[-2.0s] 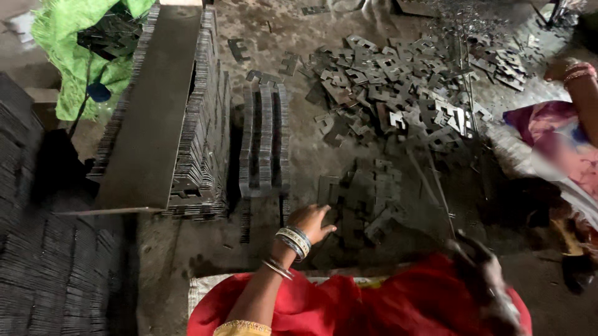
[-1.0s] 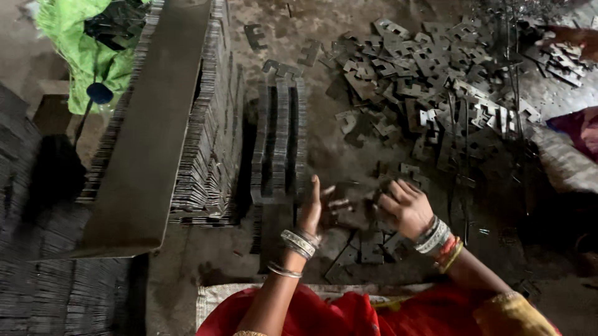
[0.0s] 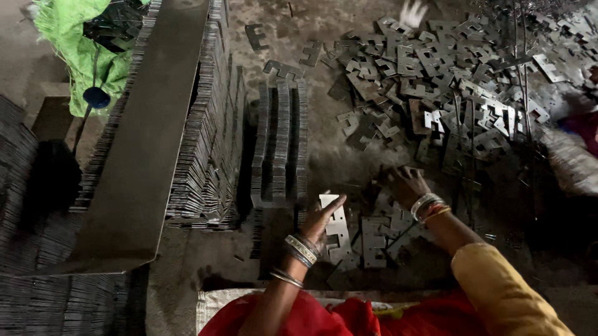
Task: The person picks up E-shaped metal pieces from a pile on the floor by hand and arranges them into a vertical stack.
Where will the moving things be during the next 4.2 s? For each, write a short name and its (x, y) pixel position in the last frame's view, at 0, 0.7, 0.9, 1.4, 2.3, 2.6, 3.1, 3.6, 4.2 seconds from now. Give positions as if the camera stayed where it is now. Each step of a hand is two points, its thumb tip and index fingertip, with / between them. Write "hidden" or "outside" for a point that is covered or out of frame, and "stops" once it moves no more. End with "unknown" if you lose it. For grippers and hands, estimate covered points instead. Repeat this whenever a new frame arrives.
bunch of E-shaped metal plates: (335, 227) (332, 227) (330, 225) (335, 221) (342, 228) (341, 217) (342, 223) (343, 220) (349, 220)
left hand: (341, 199)/(334, 198) (330, 197)/(335, 191) (328, 195)/(335, 190) (338, 201)/(334, 188) (331, 193)/(323, 176) (331, 195)/(329, 190) (321, 191)/(322, 182) (322, 186)/(325, 178) (323, 187)/(327, 184)
right hand: (398, 197)/(378, 180) (378, 203)/(365, 190) (400, 203)/(406, 206) (370, 236)/(379, 212) (416, 241)/(399, 223) (417, 245)/(401, 227) (402, 189)/(416, 186) (402, 215)/(407, 202) (396, 205)/(393, 198)

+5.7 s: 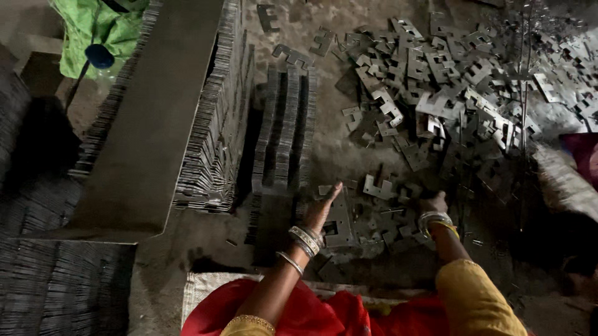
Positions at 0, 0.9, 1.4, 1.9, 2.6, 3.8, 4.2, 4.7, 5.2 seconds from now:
bunch of E-shaped metal plates: (337, 217) (338, 212) (333, 214) (336, 215) (339, 215) (334, 211) stops
left hand: (338, 189)/(334, 182) (339, 193)/(341, 188) (325, 186)/(333, 181) (328, 182)/(334, 180) (328, 184)/(336, 179) (337, 194)/(336, 189) (333, 188)/(340, 185) (326, 185)/(332, 177) (329, 187)/(338, 179)
right hand: (414, 195)/(437, 193) (381, 209)/(379, 180) (383, 215)/(367, 203) (388, 235)/(368, 213) (404, 209)/(399, 197) (380, 187)/(395, 182) (385, 188)/(395, 187) (372, 189)/(383, 177) (369, 218)/(378, 215)

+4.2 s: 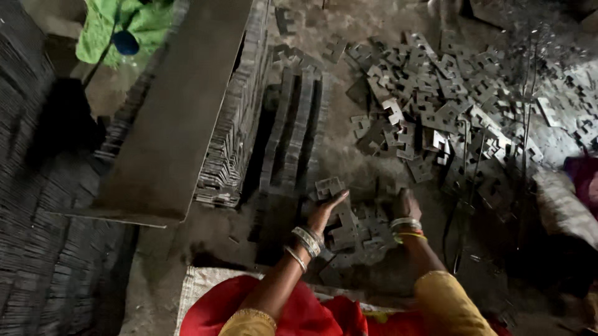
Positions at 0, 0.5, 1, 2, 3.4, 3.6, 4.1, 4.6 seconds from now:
right hand: (388, 199)/(398, 198) (380, 198)/(391, 186) (371, 227)/(380, 225) (402, 218)/(411, 217) (418, 233)/(424, 225) (400, 214)/(397, 199) (343, 275)/(336, 255) (396, 225)/(393, 212)

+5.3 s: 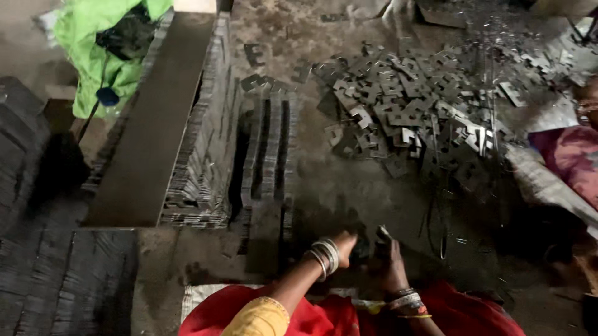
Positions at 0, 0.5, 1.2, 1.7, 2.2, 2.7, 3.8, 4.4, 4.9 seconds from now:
long thin metal raking loop: (439, 191) (439, 191) (439, 191) (439, 191) (439, 191) (439, 191) (461, 197) (433, 174) (448, 157)
bunch of E-shaped metal plates: (361, 248) (354, 266) (351, 263) (358, 259) (328, 239) (288, 232) (283, 207) hidden hidden
left hand: (345, 260)/(354, 234) (358, 249)/(339, 242) (321, 225)/(328, 216) (328, 267)/(339, 230) (296, 252)/(310, 208) (268, 226)/(245, 192) (278, 230)/(293, 191) (322, 220)/(329, 187) unknown
right hand: (366, 265)/(380, 230) (362, 272)/(367, 246) (361, 278)/(374, 241) (365, 271)/(372, 242) (335, 248)/(344, 227) (301, 222)/(320, 192) (442, 243)/(466, 233) (434, 224)/(452, 217) (449, 204)/(466, 196)

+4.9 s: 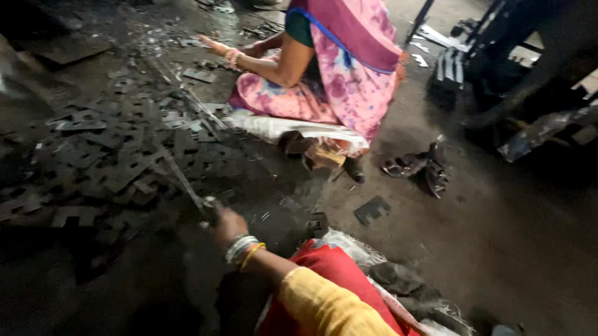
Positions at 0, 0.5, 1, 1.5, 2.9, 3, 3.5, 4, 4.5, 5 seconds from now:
long thin metal raking loop: (179, 175) (189, 171) (221, 245) (209, 149) (203, 190) (210, 190) (229, 203) stops
right hand: (206, 223)/(213, 203) (217, 210)/(219, 202) (295, 264)/(283, 243) (248, 187)/(254, 169) (266, 220)/(272, 208) (267, 222)/(265, 199) (252, 225)/(240, 213) (249, 240)/(242, 228) (233, 287)/(203, 280) (236, 284)/(210, 277)

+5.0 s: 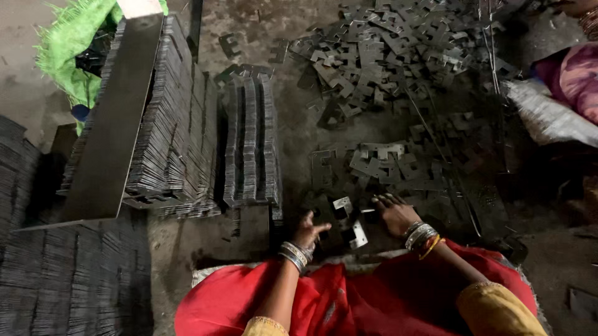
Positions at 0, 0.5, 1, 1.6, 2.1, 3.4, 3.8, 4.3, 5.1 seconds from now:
bunch of E-shaped metal plates: (328, 222) (332, 220) (326, 217) (321, 210) (308, 194) (318, 194) (311, 195) (307, 200) (319, 204)
left hand: (329, 223)/(320, 209) (335, 227)/(332, 213) (316, 225)/(322, 212) (313, 215)/(322, 210) (315, 217)/(321, 203) (322, 200)/(319, 197) (296, 191)/(296, 183) (282, 189)/(303, 183) (319, 197)/(308, 187)
right hand: (389, 217)/(376, 196) (395, 213)/(378, 188) (404, 207)/(398, 189) (371, 211)/(368, 201) (357, 209)/(354, 205) (387, 205)/(385, 197) (369, 200)/(370, 180) (358, 189)/(361, 174) (365, 199)/(367, 184)

